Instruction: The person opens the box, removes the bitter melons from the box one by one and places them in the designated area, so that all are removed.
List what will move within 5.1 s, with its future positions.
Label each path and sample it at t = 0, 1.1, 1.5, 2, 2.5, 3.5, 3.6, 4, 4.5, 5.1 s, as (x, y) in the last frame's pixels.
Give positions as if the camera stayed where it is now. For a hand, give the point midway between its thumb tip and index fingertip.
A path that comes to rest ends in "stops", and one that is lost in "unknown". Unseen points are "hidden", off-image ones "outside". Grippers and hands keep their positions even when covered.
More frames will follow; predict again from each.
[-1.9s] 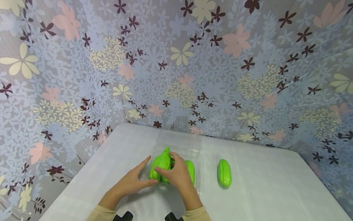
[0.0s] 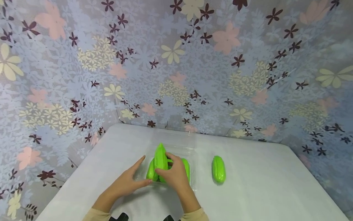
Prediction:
green bitter melon: (161, 158) (170, 158) (176, 156) (189, 152) (201, 151) (233, 158) (237, 161) (235, 166) (234, 169) (235, 172)
right hand: (164, 161) (174, 161) (180, 158) (193, 154) (205, 153) (237, 160) (240, 162) (239, 166) (238, 171) (238, 171)

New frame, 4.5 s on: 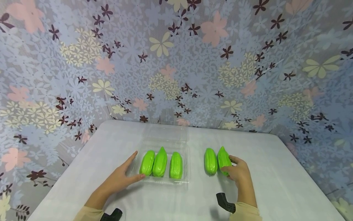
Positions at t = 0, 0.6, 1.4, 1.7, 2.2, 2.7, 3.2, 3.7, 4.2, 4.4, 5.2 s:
right hand: (229, 162) (229, 162) (233, 155) (234, 151) (229, 147) (221, 146) (213, 146) (203, 147) (194, 148) (191, 149) (183, 153)

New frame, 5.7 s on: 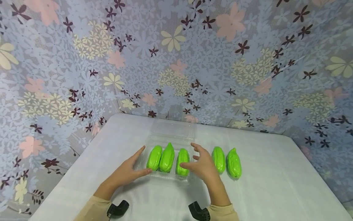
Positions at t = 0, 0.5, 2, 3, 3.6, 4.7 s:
green bitter melon: (183, 163) (183, 163) (178, 162) (175, 159) (179, 157) (195, 149)
right hand: (190, 153) (187, 153) (180, 158) (177, 159) (181, 155) (199, 147)

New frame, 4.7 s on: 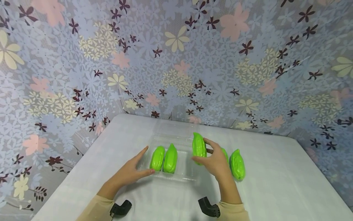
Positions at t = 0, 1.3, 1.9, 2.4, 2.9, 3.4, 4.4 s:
green bitter melon: (199, 148) (230, 146) (241, 151) (246, 154) (252, 159) (251, 164) (251, 168)
right hand: (203, 146) (234, 146) (245, 150) (250, 152) (256, 157) (256, 162) (255, 160)

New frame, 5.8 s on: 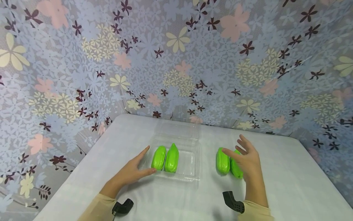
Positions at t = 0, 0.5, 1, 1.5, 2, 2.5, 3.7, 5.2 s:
right hand: (236, 141) (224, 140) (215, 141) (211, 141) (203, 143) (195, 146) (184, 151) (178, 155)

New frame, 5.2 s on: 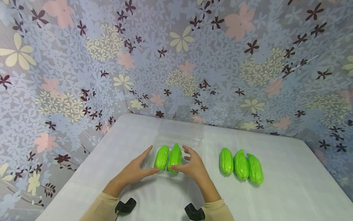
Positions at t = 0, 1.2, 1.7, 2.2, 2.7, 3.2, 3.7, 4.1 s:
green bitter melon: (175, 158) (175, 158) (175, 158) (175, 158) (176, 155) (178, 152) (185, 146) (194, 142)
right hand: (181, 155) (177, 157) (178, 157) (178, 158) (179, 157) (182, 153) (188, 147) (198, 144)

